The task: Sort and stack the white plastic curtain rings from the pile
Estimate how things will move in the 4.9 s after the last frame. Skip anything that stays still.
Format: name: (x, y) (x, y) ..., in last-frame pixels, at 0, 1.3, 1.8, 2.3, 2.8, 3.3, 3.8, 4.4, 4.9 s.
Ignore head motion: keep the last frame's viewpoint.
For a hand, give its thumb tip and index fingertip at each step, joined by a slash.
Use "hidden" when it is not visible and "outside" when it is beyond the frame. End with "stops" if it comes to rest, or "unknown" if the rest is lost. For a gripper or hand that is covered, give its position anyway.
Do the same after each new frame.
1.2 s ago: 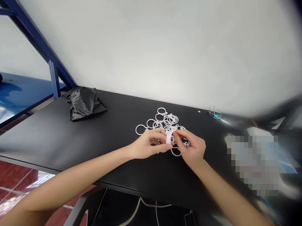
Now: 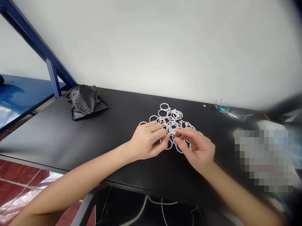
white plastic curtain ring: hidden hidden (161, 128) (162, 133) (162, 139) (160, 138) hidden hidden (131, 118)
white plastic curtain ring: (143, 126) (143, 126) (143, 126) (143, 126) (143, 126) (143, 126) (143, 126) (143, 125) (152, 130)
left hand: (167, 135)/(160, 143) (166, 147)/(184, 129) (166, 138)/(165, 117) (170, 135)/(167, 138) (173, 149)/(167, 138) (172, 145)/(167, 139) (139, 107)/(135, 109) (144, 123)/(148, 121) (153, 126)/(156, 129)
right hand: (177, 140)/(176, 131) (173, 140)/(173, 133) (173, 141)/(170, 137) (173, 141)/(169, 138) (174, 145)/(171, 141) (174, 146)/(171, 143) (166, 143)/(164, 140) (169, 139)/(165, 139) (170, 140)/(168, 129)

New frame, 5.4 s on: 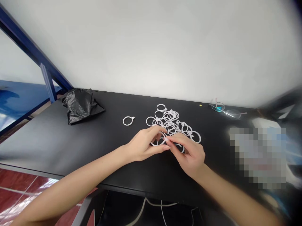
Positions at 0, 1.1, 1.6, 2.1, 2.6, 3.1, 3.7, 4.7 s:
white plastic curtain ring: (159, 137) (159, 139) (144, 129) (134, 122) (126, 117) stops
white plastic curtain ring: (148, 136) (148, 136) (148, 136) (148, 136) (150, 137) (155, 136) (157, 137) (155, 135)
left hand: (170, 149)/(167, 133) (167, 145)/(165, 140) (136, 115)/(132, 115) (137, 115)/(133, 113) (149, 132)/(149, 132) (156, 131)/(159, 132) (166, 152)/(167, 131) (165, 142)/(161, 138)

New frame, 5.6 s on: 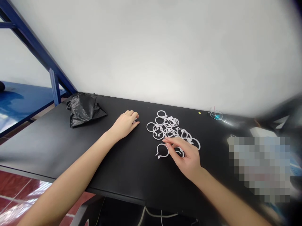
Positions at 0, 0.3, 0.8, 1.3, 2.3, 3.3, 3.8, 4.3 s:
white plastic curtain ring: (151, 127) (151, 127) (151, 128) (153, 131) (156, 150) hidden hidden hidden
white plastic curtain ring: (158, 131) (158, 131) (155, 134) (153, 138) (187, 139) (162, 140) (161, 141) (151, 132)
left hand: (138, 121)/(137, 120) (137, 121)/(136, 119) (154, 134)/(153, 135) (158, 128)/(159, 131) (165, 137)/(164, 152) (167, 145)/(168, 149) (166, 149)/(169, 135) (155, 136)/(159, 129)
right hand: (170, 145)/(165, 139) (169, 145)/(165, 141) (169, 145)/(164, 142) (170, 143)/(165, 141) (181, 129)/(186, 131) (170, 142)/(167, 138) (171, 142)/(170, 141) (176, 136)/(176, 126)

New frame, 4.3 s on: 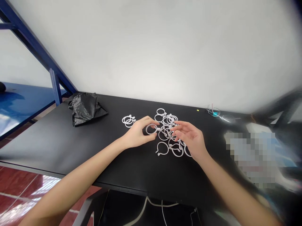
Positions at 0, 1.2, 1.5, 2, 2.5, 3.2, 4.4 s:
white plastic curtain ring: hidden (164, 132) (160, 129) (167, 136) (169, 137) (139, 121) (146, 118)
left hand: (155, 133)/(159, 127) (155, 132)/(159, 128) (154, 129)/(156, 128) (161, 136)/(163, 134) (164, 138)/(170, 135) (141, 120)/(142, 122) (161, 127)/(160, 134)
right hand: (174, 132)/(174, 123) (188, 122)/(186, 123) (178, 130)/(177, 126) (166, 143)/(166, 128) (167, 145)/(167, 136) (176, 133)/(174, 129) (170, 137)/(170, 127)

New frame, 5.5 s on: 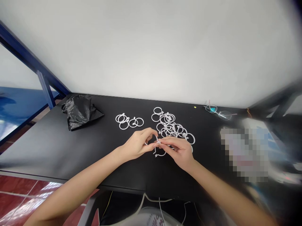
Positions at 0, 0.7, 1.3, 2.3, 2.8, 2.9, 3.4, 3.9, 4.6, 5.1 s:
white plastic curtain ring: (151, 141) (136, 129) (129, 122) stops
white plastic curtain ring: (160, 149) (160, 149) (159, 150) (160, 136) (158, 136) (158, 136) (156, 136) (146, 127) (133, 117) (133, 117)
left hand: (159, 143)/(157, 138) (141, 119)/(140, 120) (135, 118)/(130, 114) (159, 143)/(167, 132) (159, 143)/(166, 133) (159, 143)/(165, 133) (158, 142)/(163, 133) (134, 119)/(136, 113) (158, 142)/(163, 131) (157, 137)/(158, 135)
right hand: (161, 146)/(157, 144) (161, 141)/(159, 137) (157, 147)/(153, 146) (167, 137)/(164, 133) (166, 138)/(165, 136) (166, 138)/(165, 137) (166, 138)/(164, 135) (170, 134)/(168, 130) (171, 132)/(169, 130) (166, 135)/(164, 133)

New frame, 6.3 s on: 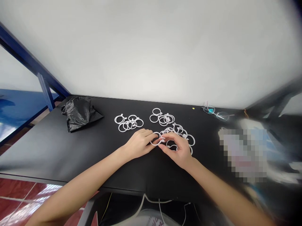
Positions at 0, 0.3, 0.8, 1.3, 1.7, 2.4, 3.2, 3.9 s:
white plastic curtain ring: (156, 139) (156, 139) (153, 141) (135, 121) (133, 121) (131, 122) stops
white plastic curtain ring: hidden hidden hidden (164, 136) (164, 136) (164, 136) (165, 141) (154, 130)
left hand: (158, 140)/(157, 140) (159, 148)/(158, 135) (159, 146)/(156, 139) (143, 122)/(141, 115) (136, 121)/(137, 118) (151, 134)/(154, 132) (166, 150)/(168, 135) (158, 136)/(149, 136)
right hand: (161, 144)/(162, 139) (165, 142)/(163, 142) (163, 144)/(159, 144) (169, 135)/(167, 132) (164, 139)/(163, 140) (168, 133)/(166, 134) (172, 138)/(172, 137) (172, 134)/(172, 133)

